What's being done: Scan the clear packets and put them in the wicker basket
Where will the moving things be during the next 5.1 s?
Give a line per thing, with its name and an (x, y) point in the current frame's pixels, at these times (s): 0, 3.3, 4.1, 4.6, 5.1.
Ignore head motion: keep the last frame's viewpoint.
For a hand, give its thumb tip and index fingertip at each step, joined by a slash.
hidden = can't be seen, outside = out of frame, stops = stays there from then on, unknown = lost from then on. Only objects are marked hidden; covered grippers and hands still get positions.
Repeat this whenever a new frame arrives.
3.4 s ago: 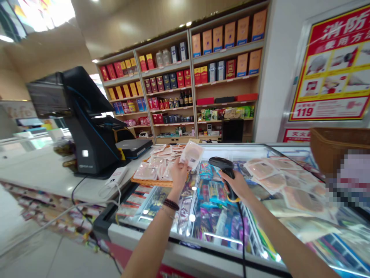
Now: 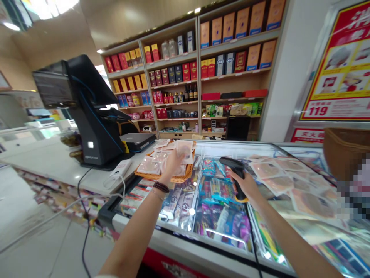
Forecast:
black and yellow barcode scanner: (236, 170) (234, 171) (240, 171) (247, 172) (241, 175)
clear packet: hidden hidden (190, 152) (211, 162) (210, 163)
right hand: (227, 171)/(233, 177) (224, 173)/(232, 180) (230, 172)/(237, 179) (239, 175)/(246, 185) (235, 180)/(242, 189)

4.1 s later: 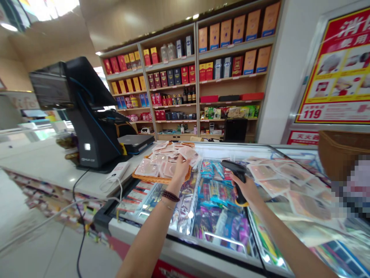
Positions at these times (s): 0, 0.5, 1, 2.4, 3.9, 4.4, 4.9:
black and yellow barcode scanner: (238, 173) (245, 174) (239, 177) outside (229, 173) (237, 173) (237, 172)
clear packet: (188, 154) (209, 164) (209, 165) (272, 183) stops
clear packet: hidden (173, 170) (173, 170) (173, 170) (174, 168) (194, 149) (210, 164)
left hand: (191, 158)/(188, 150) (208, 167)/(207, 165) (207, 168)/(205, 166) (244, 176)/(246, 170) (169, 165)/(170, 161) (186, 150)/(184, 150) (212, 169)/(206, 166)
right hand: (228, 174)/(235, 182) (237, 177)/(244, 187) (233, 182)/(240, 192) (347, 196)/(362, 214) (222, 177)/(229, 185) (227, 174)/(234, 184) (230, 175)/(235, 184)

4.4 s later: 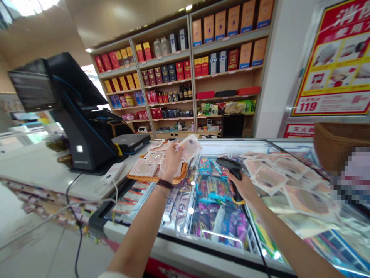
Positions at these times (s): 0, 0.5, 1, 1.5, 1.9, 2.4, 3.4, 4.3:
black and yellow barcode scanner: (233, 169) (234, 168) (233, 170) (247, 169) (334, 181) outside (226, 168) (236, 166)
clear packet: (188, 147) (206, 162) (207, 162) (205, 162) (231, 154) (269, 179) (266, 180) (266, 180)
clear packet: hidden (170, 168) (170, 168) (170, 168) (170, 168) (170, 168) (170, 170) (199, 157)
left hand: (182, 148)/(180, 148) (208, 166)/(203, 163) (206, 167)/(201, 164) (205, 164)/(201, 163) (225, 158)/(221, 155) (255, 172)/(261, 165) (170, 169)/(166, 158) (195, 158)/(194, 152)
right hand: (223, 171)/(231, 180) (226, 171)/(232, 180) (224, 173)/(230, 183) (238, 170)/(244, 180) (313, 180)/(324, 194) (348, 197)/(361, 214) (218, 172)/(225, 178) (226, 169)/(232, 175)

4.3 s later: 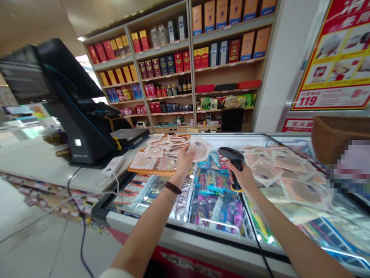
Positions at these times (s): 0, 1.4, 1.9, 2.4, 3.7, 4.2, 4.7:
black and yellow barcode scanner: (235, 158) (250, 162) (361, 184) hidden (228, 163) (227, 164) (232, 163)
clear packet: (198, 150) (204, 157) (238, 147) (265, 172) stops
clear packet: (168, 163) (168, 163) (168, 163) (168, 163) (171, 162) (175, 153) (204, 153)
left hand: (195, 152)/(194, 146) (204, 160)/(200, 156) (238, 153)/(235, 146) (240, 164)/(245, 164) (173, 167)/(171, 159) (173, 155)/(173, 152) (206, 155)/(203, 153)
right hand: (225, 162)/(230, 167) (241, 164)/(247, 174) (331, 178)/(341, 194) unknown

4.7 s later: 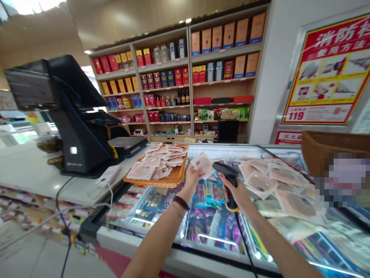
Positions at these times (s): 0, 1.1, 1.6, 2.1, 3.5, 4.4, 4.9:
black and yellow barcode scanner: (229, 175) (234, 175) (355, 197) (369, 202) (218, 173) (223, 173) (225, 173)
clear packet: (202, 164) (205, 169) (241, 164) (262, 182) (261, 185) stops
clear packet: hidden hidden hidden hidden hidden (171, 167) (176, 146)
left hand: (204, 166)/(201, 164) (205, 173)/(201, 169) (236, 163)/(231, 162) (240, 177)/(250, 171) unknown
right hand: (220, 177)/(225, 187) (226, 179)/(232, 189) (331, 192)/(340, 208) (342, 196)/(351, 212) (209, 175)/(216, 183) (214, 175)/(221, 183) (217, 174)/(223, 182)

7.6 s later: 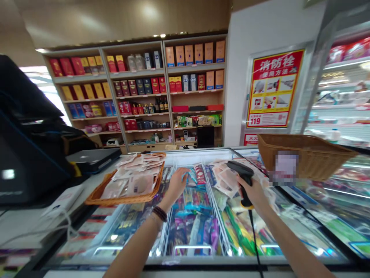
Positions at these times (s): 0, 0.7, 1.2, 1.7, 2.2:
black and yellow barcode scanner: (244, 175) (199, 178) (202, 178) (209, 177) (205, 179)
clear packet: (140, 185) (138, 182) (139, 172) (182, 178) (182, 177)
left hand: (185, 176)/(190, 173) (138, 184)/(138, 176) (138, 173)/(138, 168) (184, 180)/(178, 175) (183, 182)/(178, 175)
right hand: (233, 176)/(240, 184) (191, 182)/(198, 188) (194, 181)/(201, 188) (201, 181)/(208, 189) (199, 185)/(205, 192)

